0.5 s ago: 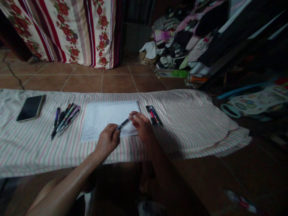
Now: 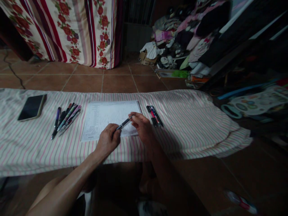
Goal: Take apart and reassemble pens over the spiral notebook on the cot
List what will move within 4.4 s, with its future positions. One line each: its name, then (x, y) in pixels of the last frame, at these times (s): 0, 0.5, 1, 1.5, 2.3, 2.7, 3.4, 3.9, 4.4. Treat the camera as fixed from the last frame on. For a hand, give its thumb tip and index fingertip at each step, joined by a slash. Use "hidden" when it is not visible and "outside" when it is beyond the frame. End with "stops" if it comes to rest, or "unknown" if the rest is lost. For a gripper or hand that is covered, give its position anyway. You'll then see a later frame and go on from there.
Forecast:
black pen: (124, 124) (123, 124) (123, 124) (123, 125) (124, 126) (124, 125) (119, 126) (110, 159) hidden
silver pen tip cone: (131, 118) (131, 118) (130, 119) hidden hidden hidden (127, 115) (122, 136) hidden
left hand: (119, 130)/(122, 129) (119, 130)/(122, 129) (119, 130)/(121, 128) (119, 131)/(121, 128) (121, 132)/(124, 129) (121, 131)/(123, 129) (118, 132)/(120, 130) (108, 183)/(117, 163) unknown
right hand: (133, 116)/(132, 114) (132, 117)/(131, 114) (131, 117)/(130, 115) (129, 119)/(129, 119) (129, 117)/(131, 121) (132, 116)/(129, 119) (131, 120)/(127, 116) (114, 168)/(110, 138) unknown

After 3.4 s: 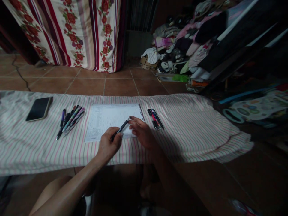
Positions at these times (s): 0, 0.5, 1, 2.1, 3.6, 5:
black pen: (122, 128) (116, 156) hidden hidden hidden hidden
silver pen tip cone: (129, 118) (127, 135) hidden hidden hidden hidden
left hand: (121, 134)/(123, 132) (114, 176)/(121, 161) unknown
right hand: (133, 122)/(129, 118) (120, 162)/(115, 137) unknown

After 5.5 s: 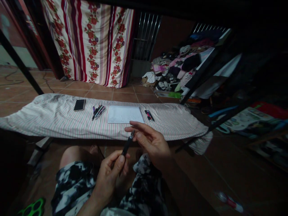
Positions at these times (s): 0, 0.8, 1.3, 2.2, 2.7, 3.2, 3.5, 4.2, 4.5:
black pen: (126, 148) (121, 153) (122, 152) (125, 156) (127, 151) (131, 149) (127, 150) (125, 151) (125, 147)
left hand: (125, 155)/(129, 156) (120, 157)/(123, 152) (117, 160)/(120, 152) (116, 164)/(121, 152) (123, 154)/(127, 150) (124, 154)/(129, 148) (126, 154)/(129, 150) (123, 156)/(128, 150) (119, 154)/(124, 146)
right hand: (136, 133)/(130, 124) (129, 139)/(130, 140) (131, 140)/(137, 147) (129, 141)/(141, 158) (131, 138)/(139, 155) (133, 135)/(141, 154) (137, 131)/(136, 152) (136, 143)/(136, 144) (133, 140)/(133, 142)

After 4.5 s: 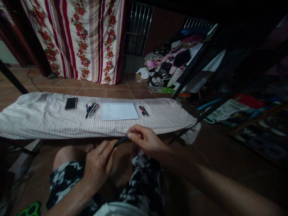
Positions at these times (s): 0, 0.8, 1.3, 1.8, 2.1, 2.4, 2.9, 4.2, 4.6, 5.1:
black pen: (120, 142) (119, 142) (123, 146) (125, 142) (127, 141) (126, 141) (128, 143) (121, 138) (125, 137) (140, 100)
left hand: (114, 150)/(118, 141) (118, 149)/(122, 142) (123, 148)/(129, 143) (125, 150)/(131, 152) (127, 150)/(132, 154) (129, 151)/(131, 153) (128, 151)/(133, 157) (122, 145)/(124, 150) (126, 140)/(126, 152) (130, 135)/(131, 140)
right hand: (128, 135)/(127, 137) (124, 132)/(121, 131) (128, 127)/(127, 127) (130, 126)/(125, 125) (130, 131)/(125, 128) (127, 132)/(125, 130) (130, 132)/(125, 129) (125, 132)/(120, 132) (125, 144)/(120, 141) (138, 98)/(138, 100)

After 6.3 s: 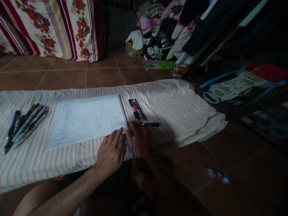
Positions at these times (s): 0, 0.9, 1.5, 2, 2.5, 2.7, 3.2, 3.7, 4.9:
black pen: (145, 124) (142, 123) (146, 121) (145, 121) (142, 117) (139, 117) (145, 118) stops
left hand: (124, 145)/(126, 135) (125, 145)/(127, 134) (125, 146)/(126, 135) (125, 145)/(126, 135) (123, 145)/(126, 136) (120, 145)/(124, 138) (115, 148)/(121, 140) (121, 147)/(125, 136) (122, 146)/(125, 137)
right hand: (131, 123)/(129, 125) (127, 123)/(127, 124) (131, 121)/(130, 124) (130, 122)/(129, 124) (130, 117)/(129, 126) (126, 116)/(126, 123) (132, 118)/(131, 124) (132, 119)/(130, 125) (131, 122)/(130, 125)

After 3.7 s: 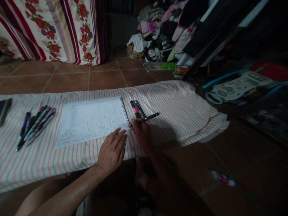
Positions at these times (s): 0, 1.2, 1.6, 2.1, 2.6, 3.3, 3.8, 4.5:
black pen: (146, 119) (145, 120) (146, 120) (141, 121) (114, 135) (98, 127) (97, 122) (103, 121)
left hand: (123, 146)/(128, 136) (124, 146)/(128, 137) (124, 146)/(128, 137) (122, 141)/(127, 134) (107, 125)/(111, 131) (90, 120)/(92, 121) (92, 120)/(93, 119) (92, 116)/(99, 118)
right hand: (133, 120)/(132, 125) (133, 123)/(132, 125) (136, 123)/(135, 127) (127, 120)/(129, 119) (109, 129)/(105, 124) (103, 124)/(103, 118) (108, 128)/(106, 125) (114, 125)/(112, 123)

